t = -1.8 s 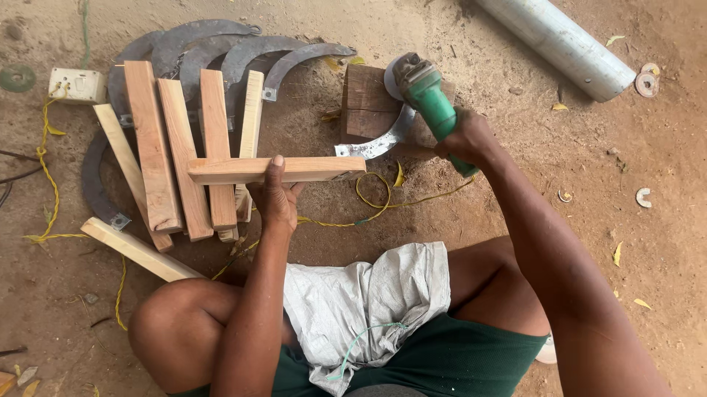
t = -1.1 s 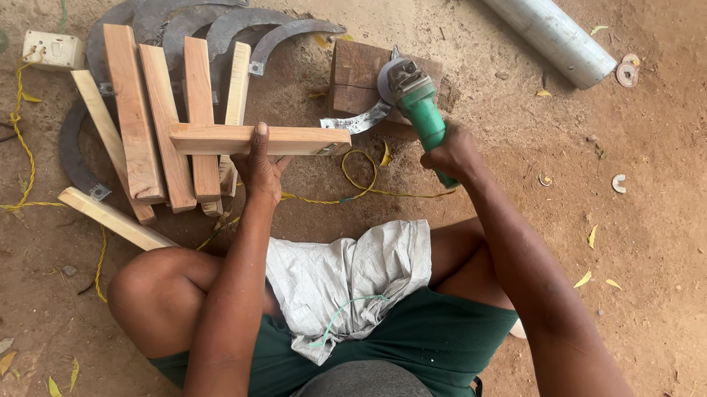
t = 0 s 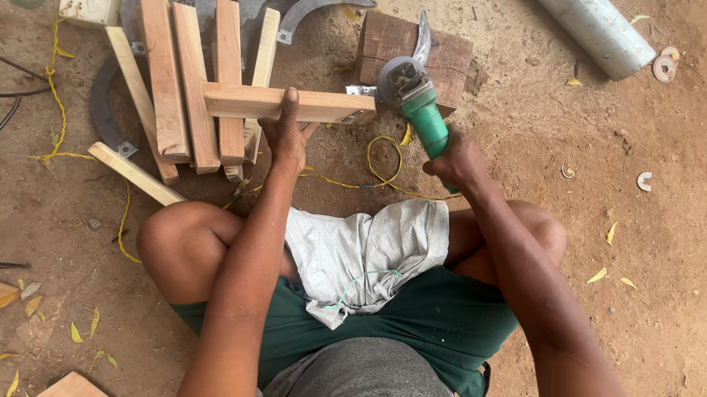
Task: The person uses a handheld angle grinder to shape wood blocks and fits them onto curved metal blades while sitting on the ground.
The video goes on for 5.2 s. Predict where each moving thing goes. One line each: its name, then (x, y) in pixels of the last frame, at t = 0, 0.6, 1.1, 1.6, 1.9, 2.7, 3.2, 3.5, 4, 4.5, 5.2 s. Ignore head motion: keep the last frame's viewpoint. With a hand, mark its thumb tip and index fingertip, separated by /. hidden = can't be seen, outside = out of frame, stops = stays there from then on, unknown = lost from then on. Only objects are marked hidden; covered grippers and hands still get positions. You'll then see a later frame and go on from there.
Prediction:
green angle grinder: (424, 117) (443, 100) (443, 94) (414, 118) (432, 108) (449, 58) (451, 67) (451, 74) (442, 84) (441, 99) (423, 124)
wood block with shiny curved blade: (291, 104) (288, 106) (288, 110) (286, 108) (278, 116) (277, 112) (277, 115) (276, 116) (274, 114) (267, 110) (274, 114)
left hand: (295, 99)/(272, 98) (293, 100)/(271, 102) (293, 102)/(268, 100) (289, 104)/(267, 100) (282, 106)/(263, 102) (280, 104)/(262, 101) (281, 106)/(259, 108) (281, 108)/(256, 108) (279, 101)/(255, 107) (268, 89)/(258, 100) (277, 96)/(258, 102)
right hand: (429, 169)/(441, 139) (442, 154)/(456, 126) (445, 139)/(462, 114) (425, 165)/(434, 134) (440, 156)/(450, 128) (443, 100)/(457, 83) (441, 116)/(453, 98) (442, 124)/(456, 105) (440, 136)/(450, 114) (442, 147)/(454, 123) (430, 170)/(442, 143)

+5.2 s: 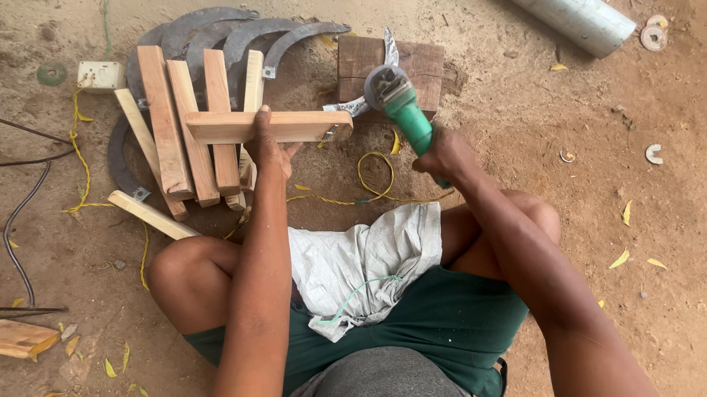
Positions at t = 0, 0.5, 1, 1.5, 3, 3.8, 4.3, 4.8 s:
green angle grinder: (409, 118) (394, 128) (395, 114) (398, 109) (406, 117) (426, 66) (401, 124) (423, 91)
wood block with shiny curved blade: (270, 126) (270, 119) (277, 122) (278, 123) (258, 107) (260, 110) (259, 109) (254, 107)
left hand: (268, 108)/(256, 118) (271, 108)/(260, 115) (277, 114)/(261, 115) (282, 111)/(262, 112) (287, 105)/(273, 103) (288, 107)/(263, 109) stops
right hand: (421, 161)/(431, 134) (414, 172)/(420, 143) (406, 158)/(414, 131) (400, 152)/(410, 128) (418, 160)/(425, 139) (433, 110)/(443, 91) (414, 166)/(421, 146) (439, 134)/(448, 112)

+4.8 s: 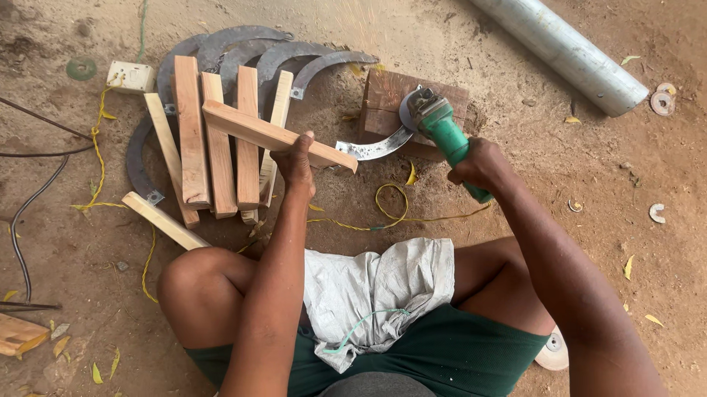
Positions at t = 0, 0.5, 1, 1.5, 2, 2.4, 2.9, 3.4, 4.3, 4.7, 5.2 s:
green angle grinder: (444, 135) (453, 116) (448, 122) (449, 135) (422, 167) (439, 155) (422, 161) (457, 101) (443, 148) (461, 98) (515, 103)
wood block with shiny curved blade: (279, 137) (280, 137) (279, 130) (279, 125) (280, 124) (281, 130) (285, 137) (289, 134) (293, 136) (294, 135) (294, 123)
left hand: (309, 137)/(288, 134) (307, 132)/(297, 132) (303, 119)/(288, 123) (305, 117)/(287, 125) (307, 118)/(292, 127) (310, 128)/(297, 128) (314, 133)/(294, 130) (318, 136)/(291, 135) (320, 136)/(294, 134) (323, 139)/(291, 132) (258, 136)/(284, 112)
right hand: (457, 178)/(467, 157) (452, 159)/(462, 137) (452, 166)/(461, 143) (455, 180)/(463, 155) (432, 214)/(438, 185) (440, 200)/(453, 180) (431, 203)/(439, 181) (467, 143)/(478, 123) (453, 192)/(463, 168) (475, 138)/(484, 116) (490, 158)/(505, 135)

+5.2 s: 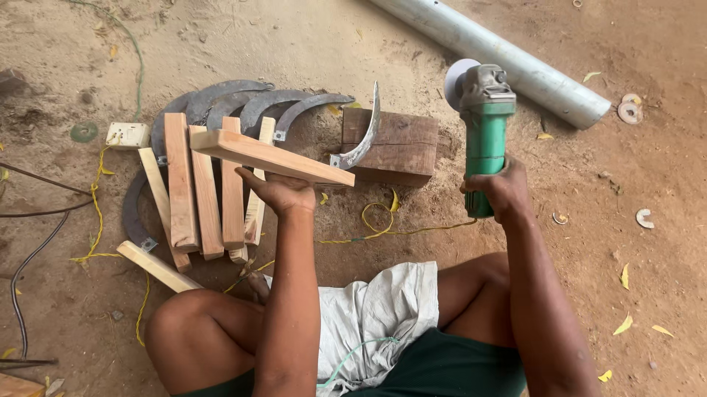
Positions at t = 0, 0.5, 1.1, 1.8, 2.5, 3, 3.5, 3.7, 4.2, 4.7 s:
green angle grinder: (485, 130) (526, 133) (507, 131) (425, 161) (411, 181) (409, 187) (408, 163) (402, 172) (393, 170) (411, 155)
wood block with shiny curved blade: (276, 159) (358, 245) (336, 269) (340, 246) (338, 241) (338, 250) (350, 260) (353, 264) stops
left hand: (241, 174)/(266, 149) (370, 247)/(357, 224) (354, 299)/(311, 238) (344, 245)/(349, 249) (346, 235)/(350, 237) (344, 238)/(348, 241) (359, 255)/(353, 242) (361, 259)/(353, 242) (364, 263)/(355, 246) (366, 265)/(354, 245)
right hand: (466, 183)/(479, 160) (495, 174)/(505, 157) (476, 177)/(489, 157) (429, 205)/(439, 177) (425, 221)/(424, 190) (421, 226)/(421, 192) (413, 204)/(422, 177) (410, 212)/(417, 182) (405, 212)/(410, 182) (419, 196)/(429, 174)

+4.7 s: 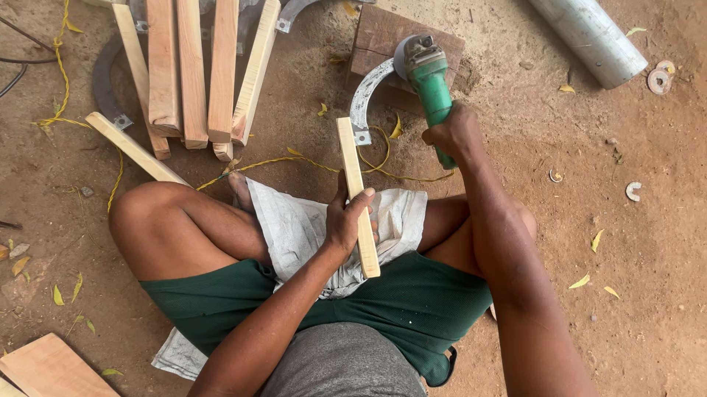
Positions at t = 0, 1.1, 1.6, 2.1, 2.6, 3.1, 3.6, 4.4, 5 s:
green angle grinder: (432, 92) (403, 130) (445, 101) (486, 86) (404, 104) (443, 73) (404, 115) (462, 76) (443, 126)
wood block with shiny curved blade: (358, 196) (326, 192) (337, 191) (306, 74) (257, 69) (256, 70) (261, 65) (338, 161) (371, 193)
left hand: (370, 192)/(358, 175) (333, 183)/(336, 185) (347, 184)/(342, 177) (355, 158)/(287, 70) (299, 62)/(240, 55) (284, 60)/(234, 53) (292, 58)/(242, 54) (361, 188)/(339, 147) (381, 208)/(377, 194)
right hand: (431, 137)/(447, 116) (415, 175)/(417, 136) (441, 144)/(457, 126) (462, 129)/(473, 114) (409, 158)/(411, 132) (447, 118)/(457, 96) (408, 163)/(413, 138) (466, 129)/(473, 103) (456, 170)/(455, 146)

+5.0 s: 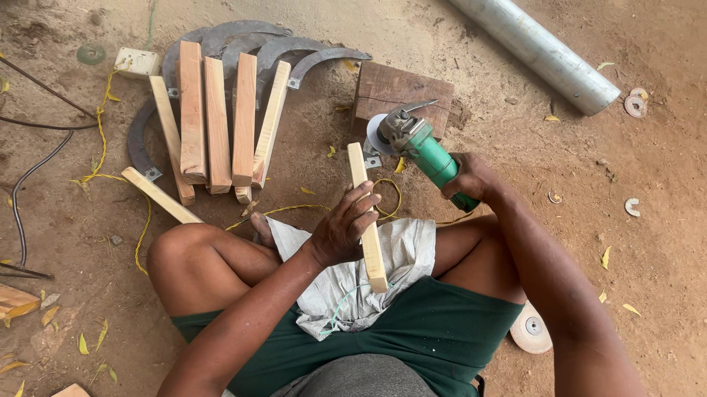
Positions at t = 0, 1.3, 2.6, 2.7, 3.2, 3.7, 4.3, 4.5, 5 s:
green angle grinder: (429, 157) (547, 95) (514, 152) hidden hidden hidden (529, 147) (524, 143) (531, 145)
wood block with shiny curved blade: (367, 216) (377, 83) hidden hidden outside outside outside stops
pale wood block with dark curved blade: (161, 197) (161, 197) (161, 197) (161, 197) (161, 197) (161, 197) (163, 182) (163, 179) (147, 172)
left hand: (377, 230)/(372, 216) (384, 97)/(338, 64) unknown
right hand: (445, 194)/(442, 174) (508, 133)/(521, 114) (422, 120)/(436, 99) (387, 137)/(396, 114) unknown

